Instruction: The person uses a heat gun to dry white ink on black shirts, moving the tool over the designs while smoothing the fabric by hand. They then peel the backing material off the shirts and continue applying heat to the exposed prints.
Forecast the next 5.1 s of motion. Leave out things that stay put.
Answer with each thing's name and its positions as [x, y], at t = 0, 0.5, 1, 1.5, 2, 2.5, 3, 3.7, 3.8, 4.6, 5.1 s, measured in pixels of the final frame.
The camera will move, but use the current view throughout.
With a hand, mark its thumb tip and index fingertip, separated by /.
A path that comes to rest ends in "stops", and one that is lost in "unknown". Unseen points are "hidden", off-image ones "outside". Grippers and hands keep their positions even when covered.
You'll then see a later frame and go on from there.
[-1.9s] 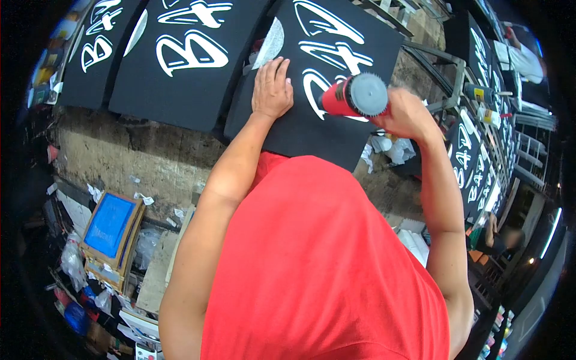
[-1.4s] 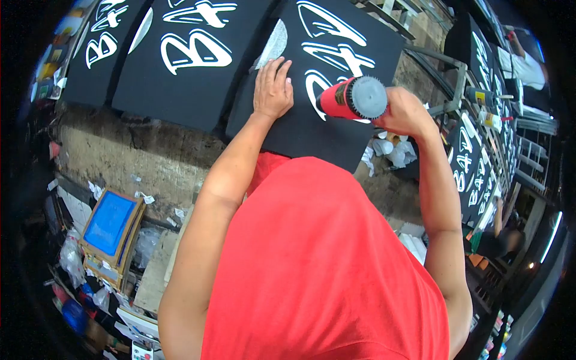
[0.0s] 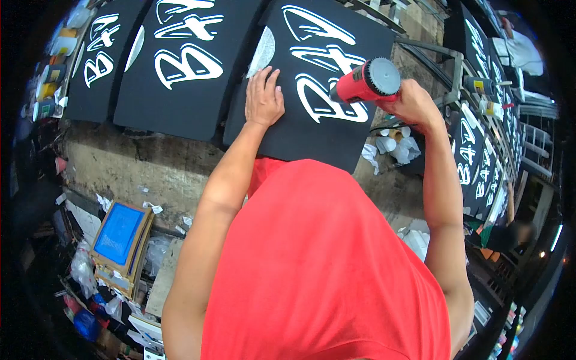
red heat gun: [367, 83] [384, 82] [405, 115] [393, 116] [367, 109] [341, 94] [316, 23] [393, 62] [400, 66] [388, 41] [360, 20]
left hand: [278, 85]/[277, 68] [280, 86]/[279, 68] [280, 86]/[279, 67] [280, 86]/[280, 68] [280, 86]/[279, 68] [280, 86]/[279, 68] [279, 84]/[274, 64] [301, 68]/[299, 46] unknown
right hand: [381, 101]/[385, 90] [394, 100]/[398, 91] [413, 133]/[417, 122] [400, 132]/[404, 121] [381, 125]/[387, 116] [358, 112]/[362, 100] [334, 42]/[338, 29] [402, 81]/[407, 73] [409, 85]/[414, 78] [397, 59]/[399, 49] [372, 40]/[377, 32]

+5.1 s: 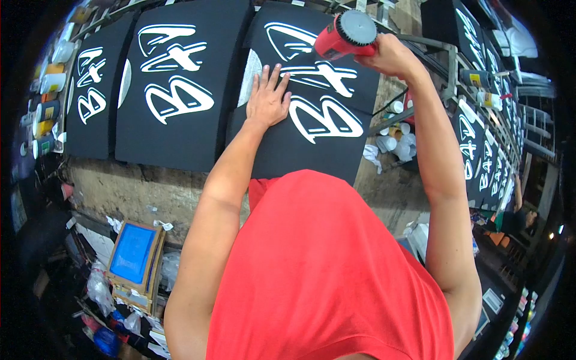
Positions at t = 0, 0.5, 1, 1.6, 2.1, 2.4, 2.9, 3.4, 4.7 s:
red heat gun: [345, 37] [378, 35] [339, 9] [388, 55] [445, 163] [480, 176] [474, 177] [488, 169] [505, 150]
right hand: [359, 58]/[364, 47] [389, 52]/[393, 42] [352, 23]/[356, 14] [374, 82]/[382, 66] [368, 224]/[369, 207] [359, 247]/[360, 247] [405, 266]/[405, 264] [467, 242]/[466, 242] [474, 166]/[474, 166]

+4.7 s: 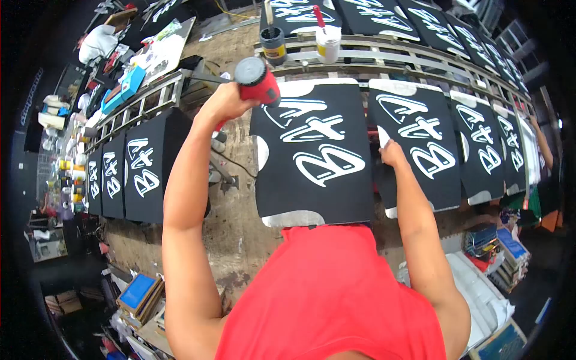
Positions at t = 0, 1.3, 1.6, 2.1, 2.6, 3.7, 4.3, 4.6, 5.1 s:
red heat gun: [257, 83] [296, 72] [322, 74] [314, 70] [270, 73] [293, 75] [325, 74] [316, 70] [269, 66]
left hand: [257, 99]/[251, 88] [290, 85]/[284, 79] [316, 86]/[310, 79] [306, 82]/[299, 78] [265, 84]/[256, 85] [289, 88]/[282, 83] [318, 87]/[314, 79] [308, 82]/[304, 78] [257, 77]/[253, 73]

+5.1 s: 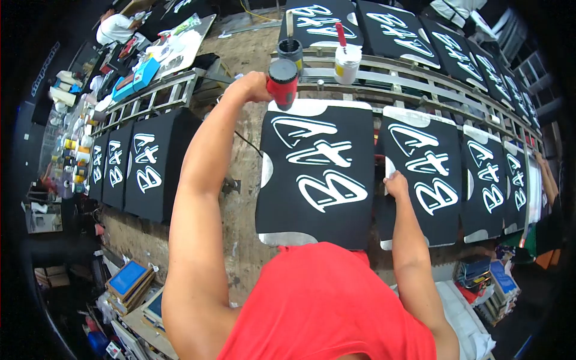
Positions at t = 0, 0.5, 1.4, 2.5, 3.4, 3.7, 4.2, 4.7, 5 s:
red heat gun: [283, 85] [258, 91] [318, 88] [285, 90] [311, 98] [332, 100] [330, 108] [293, 98] [272, 96]
left hand: [269, 96]/[265, 90] [248, 105]/[245, 100] [302, 99]/[299, 90] [272, 102]/[270, 96] [296, 112]/[295, 102] [319, 112]/[317, 104] [313, 118]/[312, 109] [279, 111]/[276, 104] [259, 111]/[257, 105]

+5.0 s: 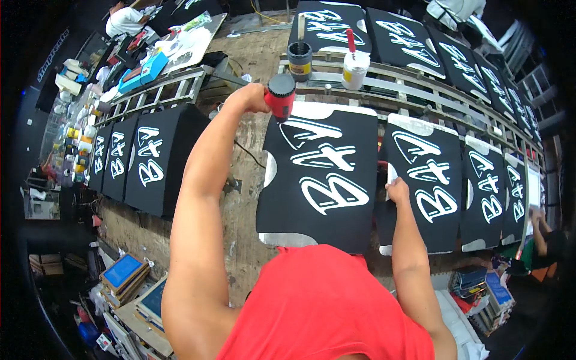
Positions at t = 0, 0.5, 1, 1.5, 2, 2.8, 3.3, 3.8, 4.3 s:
red heat gun: [281, 97] [283, 115] [303, 110] [336, 108] [335, 106] [287, 117] [298, 129] [323, 112] [353, 120]
left hand: [267, 111]/[266, 104] [270, 129]/[266, 123] [290, 123]/[287, 114] [322, 117]/[320, 107] [320, 117]/[319, 106] [275, 129]/[270, 121] [284, 145]/[280, 135] [309, 125]/[307, 114] [339, 129]/[336, 122]

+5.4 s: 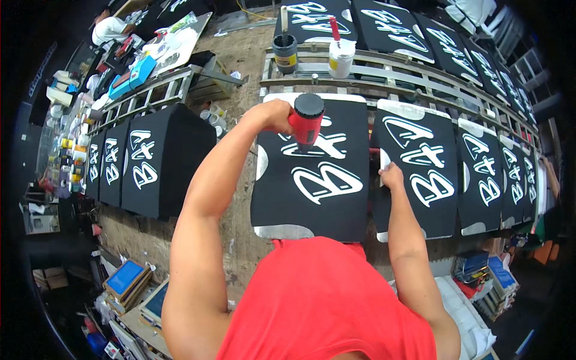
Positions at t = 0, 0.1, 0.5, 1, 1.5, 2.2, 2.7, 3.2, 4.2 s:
red heat gun: [307, 119] [300, 118] [275, 128] [313, 128] [351, 132] [317, 124] [271, 144] [294, 148] [356, 150]
left hand: [291, 130]/[290, 121] [285, 133]/[284, 124] [262, 143]/[259, 133] [299, 142]/[295, 132] [336, 144]/[331, 134] [302, 136]/[298, 127] [255, 157]/[250, 147] [281, 161]/[271, 152] [340, 161]/[332, 151]

